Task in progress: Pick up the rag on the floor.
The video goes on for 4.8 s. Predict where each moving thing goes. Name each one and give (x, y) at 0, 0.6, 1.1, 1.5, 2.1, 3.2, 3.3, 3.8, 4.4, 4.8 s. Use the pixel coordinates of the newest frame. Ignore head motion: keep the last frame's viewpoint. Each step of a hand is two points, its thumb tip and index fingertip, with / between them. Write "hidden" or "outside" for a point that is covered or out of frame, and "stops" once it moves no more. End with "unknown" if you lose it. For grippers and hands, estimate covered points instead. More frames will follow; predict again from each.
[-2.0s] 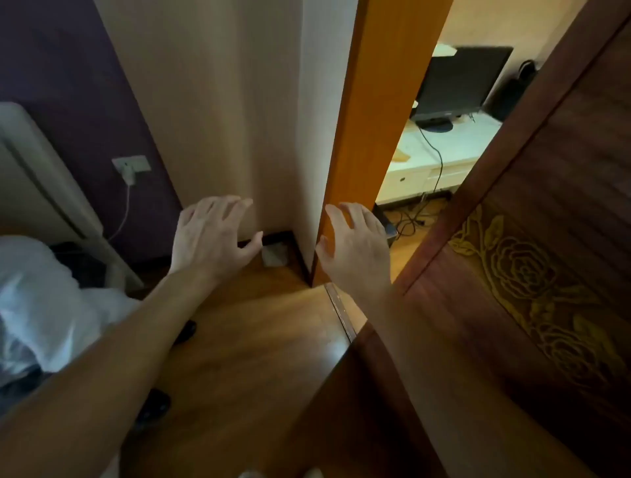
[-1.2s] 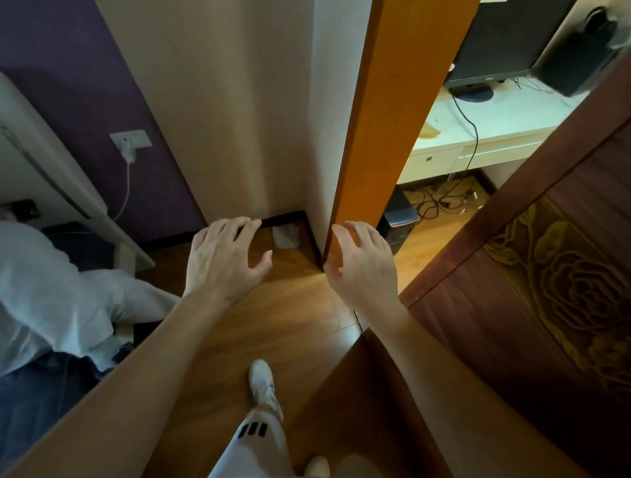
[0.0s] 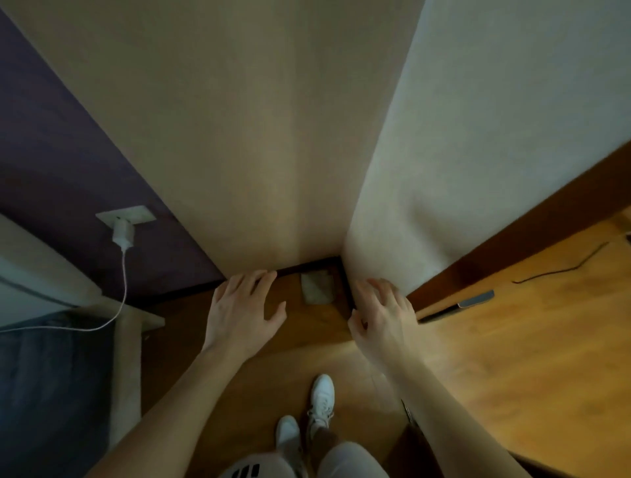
grey cloth rag: (317, 288) (317, 288) (317, 288) (315, 288) (309, 301) (304, 315) stops
left hand: (283, 301)/(271, 273) (290, 302)/(286, 287) (306, 310)/(304, 296) (310, 305)/(311, 289) (299, 308)/(299, 307) (287, 326)/(297, 320) (287, 328)/(299, 321) (292, 325)/(300, 318) (299, 319)/(298, 314) (302, 310)/(299, 302)
right hand: (359, 312)/(362, 287) (323, 307)/(324, 291) (317, 311)/(317, 296) (317, 311)/(318, 295) (316, 321)/(316, 309) (310, 325)/(308, 317) (310, 330)/(307, 319) (305, 332)/(304, 319) (309, 316)/(308, 314) (308, 309)/(315, 304)

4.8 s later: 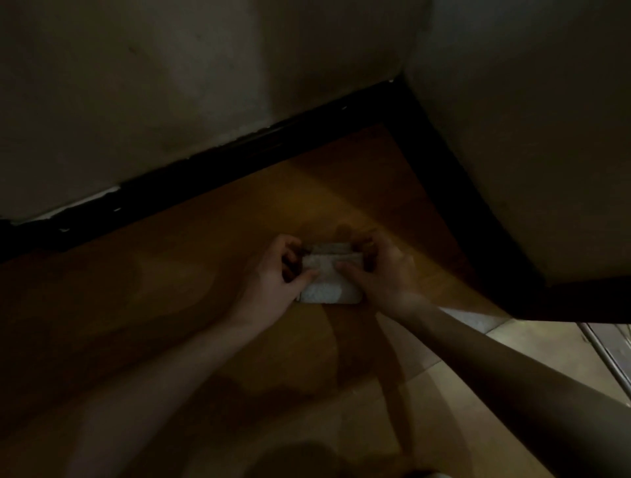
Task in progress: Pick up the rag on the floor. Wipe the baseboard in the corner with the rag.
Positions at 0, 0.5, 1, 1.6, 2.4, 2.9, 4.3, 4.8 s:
grey cloth rag: (330, 276) (328, 303) (313, 300) (204, 215) (84, 245) (87, 238) (97, 234) (139, 221)
left hand: (316, 269)/(302, 245) (320, 281)/(313, 248) (261, 277)/(260, 262) (146, 293)/(173, 253) (117, 349)/(101, 303) (120, 346)/(99, 304) (140, 329)/(122, 293) (140, 331)/(120, 293)
right hand: (338, 260)/(353, 241) (315, 297)/(333, 274) (306, 293)/(311, 277) (208, 207)/(214, 195) (81, 245)/(100, 235) (82, 234)/(115, 230) (88, 230)/(125, 230) (129, 216)/(162, 217)

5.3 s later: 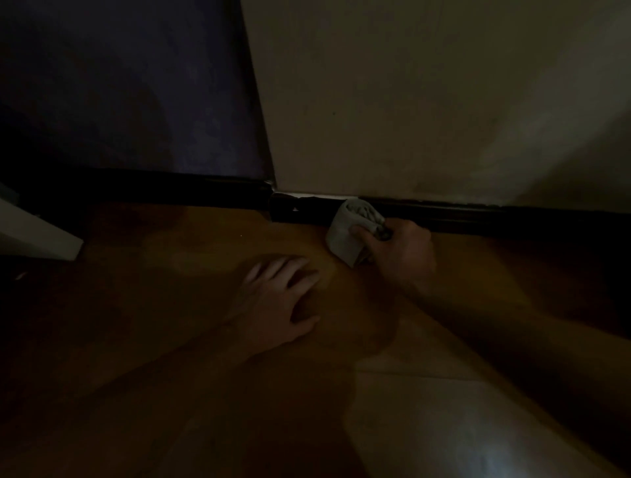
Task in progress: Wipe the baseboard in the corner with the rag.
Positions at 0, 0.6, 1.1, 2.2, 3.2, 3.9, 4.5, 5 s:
grey cloth rag: (352, 230) (406, 232) (403, 230) (376, 229) (456, 235) (431, 233) (416, 232) (504, 238)
left hand: (318, 318)/(318, 273) (341, 323)/(339, 280) (342, 321)/(340, 279) (339, 324)/(338, 283) (376, 321)/(377, 282) (375, 321)/(378, 279) (377, 321)/(382, 276) (403, 322)/(404, 281)
right hand: (354, 224)/(371, 239) (410, 226)/(423, 245) (407, 225)/(422, 240) (378, 225)/(393, 238) (463, 231)/(472, 237) (436, 229)/(446, 238) (422, 228)/(431, 234) (512, 235)/(520, 249)

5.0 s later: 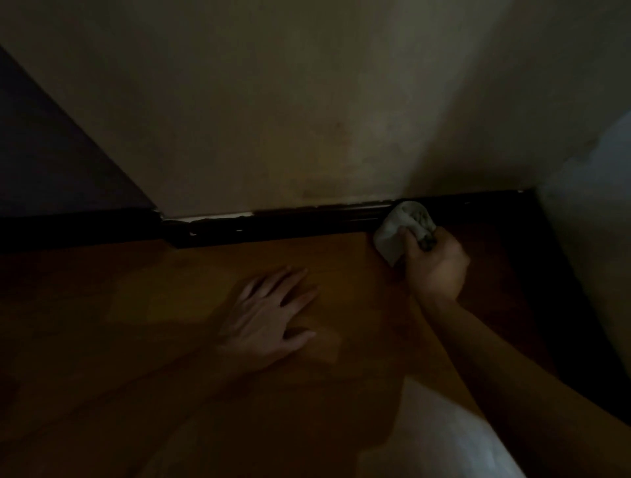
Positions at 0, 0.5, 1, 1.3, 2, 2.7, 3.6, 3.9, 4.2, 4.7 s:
grey cloth rag: (401, 231) (393, 230) (359, 234) (357, 234) (390, 232) (422, 230) (428, 230) (389, 233) (397, 231) (467, 225)
left hand: (314, 331)/(316, 288) (316, 326)/(316, 288) (323, 326)/(319, 293) (321, 326)/(318, 293) (321, 327)/(318, 293) (321, 325)/(321, 288) (322, 325)/(322, 289) (325, 328)/(328, 289) (353, 316)/(349, 280) (352, 312)/(348, 276)
right hand: (405, 227)/(418, 239) (396, 227)/(410, 232) (360, 233)/(375, 240) (358, 233)/(375, 240) (393, 228)/(405, 232) (426, 225)/(434, 233) (433, 226)/(441, 232) (392, 228)/(403, 230) (405, 225)/(415, 233) (478, 221)/(482, 228)

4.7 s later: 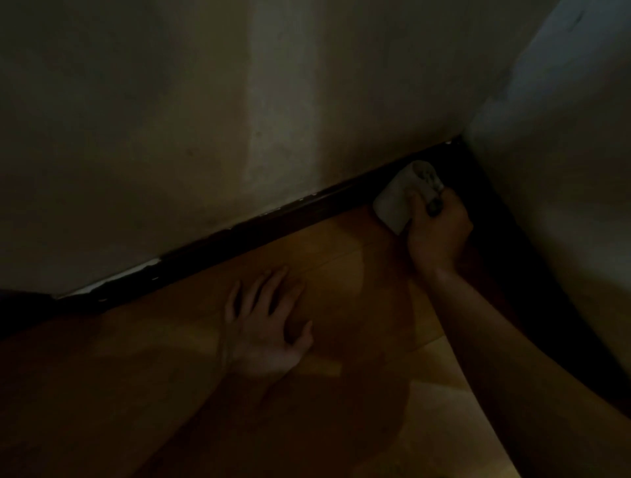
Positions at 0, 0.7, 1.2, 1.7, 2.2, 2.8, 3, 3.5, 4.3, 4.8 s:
grey cloth rag: (405, 195) (374, 207) (356, 214) (423, 190) (407, 197) (355, 214) (360, 216) (425, 186) (452, 223) (449, 195)
left hand: (307, 324)/(296, 284) (308, 326)/(296, 285) (306, 327)/(296, 285) (309, 326)/(297, 283) (310, 326)/(299, 284) (315, 320)/(311, 282) (322, 323)/(325, 286) (361, 303)/(362, 278) (355, 310)/(354, 288) (337, 300)/(362, 273)
right hand: (415, 189)/(422, 193) (377, 205)/(388, 207) (360, 213)/(369, 217) (433, 182)/(440, 191) (411, 191)/(420, 189) (360, 208)/(368, 211) (366, 206)/(370, 215) (433, 181)/(434, 202) (460, 224)/(469, 234) (454, 194)/(457, 216)

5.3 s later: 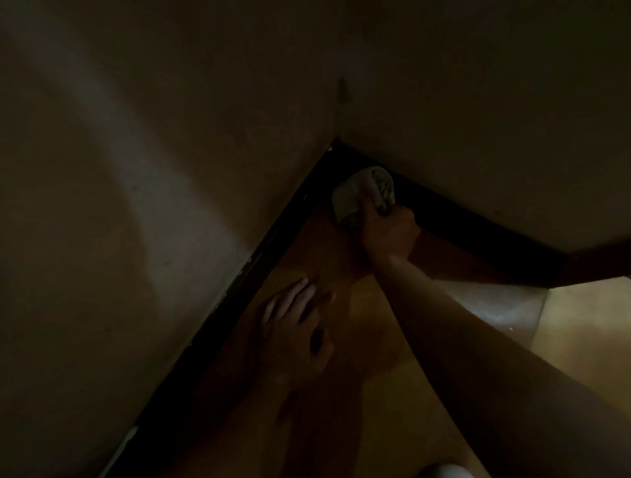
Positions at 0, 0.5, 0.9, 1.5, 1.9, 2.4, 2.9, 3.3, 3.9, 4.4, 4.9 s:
grey cloth rag: (362, 194) (362, 192) (398, 213) (410, 217) (390, 207) (453, 242) (437, 234) (411, 219) (464, 249) (455, 243) (394, 208)
left hand: (325, 334)/(326, 305) (327, 334)/(331, 297) (326, 337)/(332, 296) (329, 332)/(334, 294) (326, 334)/(332, 296) (334, 332)/(335, 292) (354, 334)/(341, 289) (354, 333)/(341, 289) (370, 342)/(348, 284) (379, 342)/(352, 284) (380, 338)/(350, 288)
right hand: (366, 193)/(375, 213) (366, 192)/(371, 211) (407, 216)/(409, 225) (420, 218)/(422, 228) (397, 208)/(401, 218) (464, 244)/(468, 257) (450, 234)/(455, 240) (416, 220)/(420, 230) (475, 254)/(476, 261) (464, 241)/(466, 251) (400, 210)/(403, 218)

